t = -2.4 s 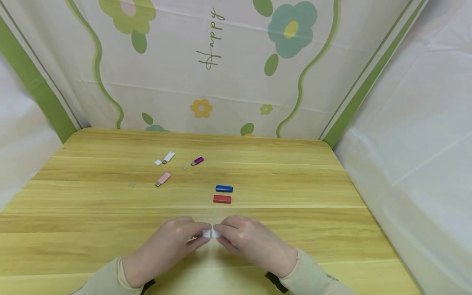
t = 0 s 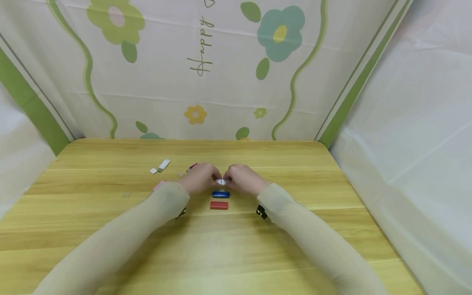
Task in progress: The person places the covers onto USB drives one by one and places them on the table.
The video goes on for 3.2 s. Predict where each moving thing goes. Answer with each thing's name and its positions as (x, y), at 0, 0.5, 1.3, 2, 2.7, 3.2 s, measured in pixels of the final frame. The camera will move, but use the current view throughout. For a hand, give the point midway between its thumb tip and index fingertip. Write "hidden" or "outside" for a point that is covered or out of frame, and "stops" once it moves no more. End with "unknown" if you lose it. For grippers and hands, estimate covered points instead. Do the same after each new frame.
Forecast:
left hand: (220, 186) (217, 183) (216, 184) (214, 183) (217, 186) (206, 178)

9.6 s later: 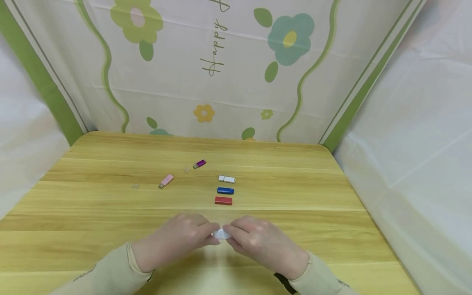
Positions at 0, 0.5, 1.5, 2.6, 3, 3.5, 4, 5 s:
plain white USB drive: (224, 234) (223, 238) (234, 196) (231, 167) (230, 169) stops
white USB cap: (217, 234) (217, 238) (226, 197) hidden hidden hidden hidden hidden
left hand: (218, 240) (215, 245) (223, 205) (224, 171) (224, 171) (223, 172) (223, 172) (184, 169)
right hand: (226, 238) (226, 242) (233, 202) (230, 171) (230, 172) (229, 173) (230, 173) (202, 164)

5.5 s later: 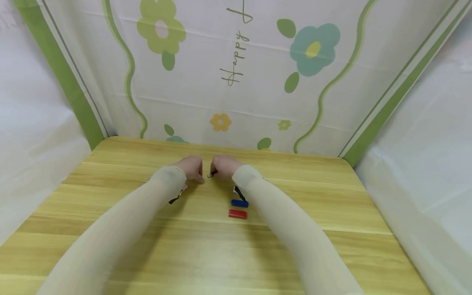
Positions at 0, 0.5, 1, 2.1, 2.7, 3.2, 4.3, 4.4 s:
purple USB drive: (212, 175) (213, 177) (228, 176) (238, 230) (246, 232) (249, 234) (254, 236) (255, 236)
clear USB cap: (202, 180) hidden hidden (225, 224) (231, 229) (234, 231) (244, 234) (245, 235)
left hand: (201, 182) (198, 185) (197, 186) (222, 225) (230, 233) (234, 236) (244, 240) (244, 240)
right hand: (211, 177) (216, 177) (231, 183) (234, 234) (241, 236) (244, 237) (250, 240) (251, 240)

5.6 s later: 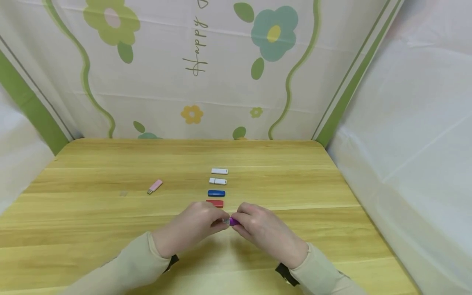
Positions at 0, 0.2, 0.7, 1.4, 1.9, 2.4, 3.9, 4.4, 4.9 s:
purple USB drive: (233, 221) (235, 221) (243, 219) (246, 199) (244, 192) stops
clear USB cap: (227, 220) (230, 220) (239, 219) hidden hidden hidden (234, 194) stops
left hand: (228, 227) (230, 228) (238, 224) (239, 200) (235, 193) (234, 196) (179, 170) (128, 183) (118, 192)
right hand: (231, 227) (233, 227) (242, 225) (245, 205) (241, 197) (239, 197) (225, 180) (191, 181) (159, 187)

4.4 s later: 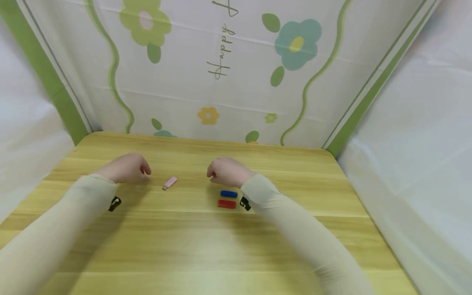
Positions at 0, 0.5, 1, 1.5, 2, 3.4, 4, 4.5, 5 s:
pink USB drive: (170, 183) (170, 183) (168, 186) (171, 189) (175, 191) (246, 203) (261, 226) (253, 237) (249, 239)
clear USB cap: hidden hidden (137, 187) (138, 190) (141, 192) (206, 207) (232, 228) (239, 237) (241, 239)
left hand: (148, 178) (137, 186) (137, 190) (136, 194) (137, 196) (203, 211) (230, 233) (236, 242) (241, 245)
right hand: (208, 180) (177, 184) (166, 190) (169, 190) (175, 193) (245, 208) (260, 230) (252, 240) (247, 243)

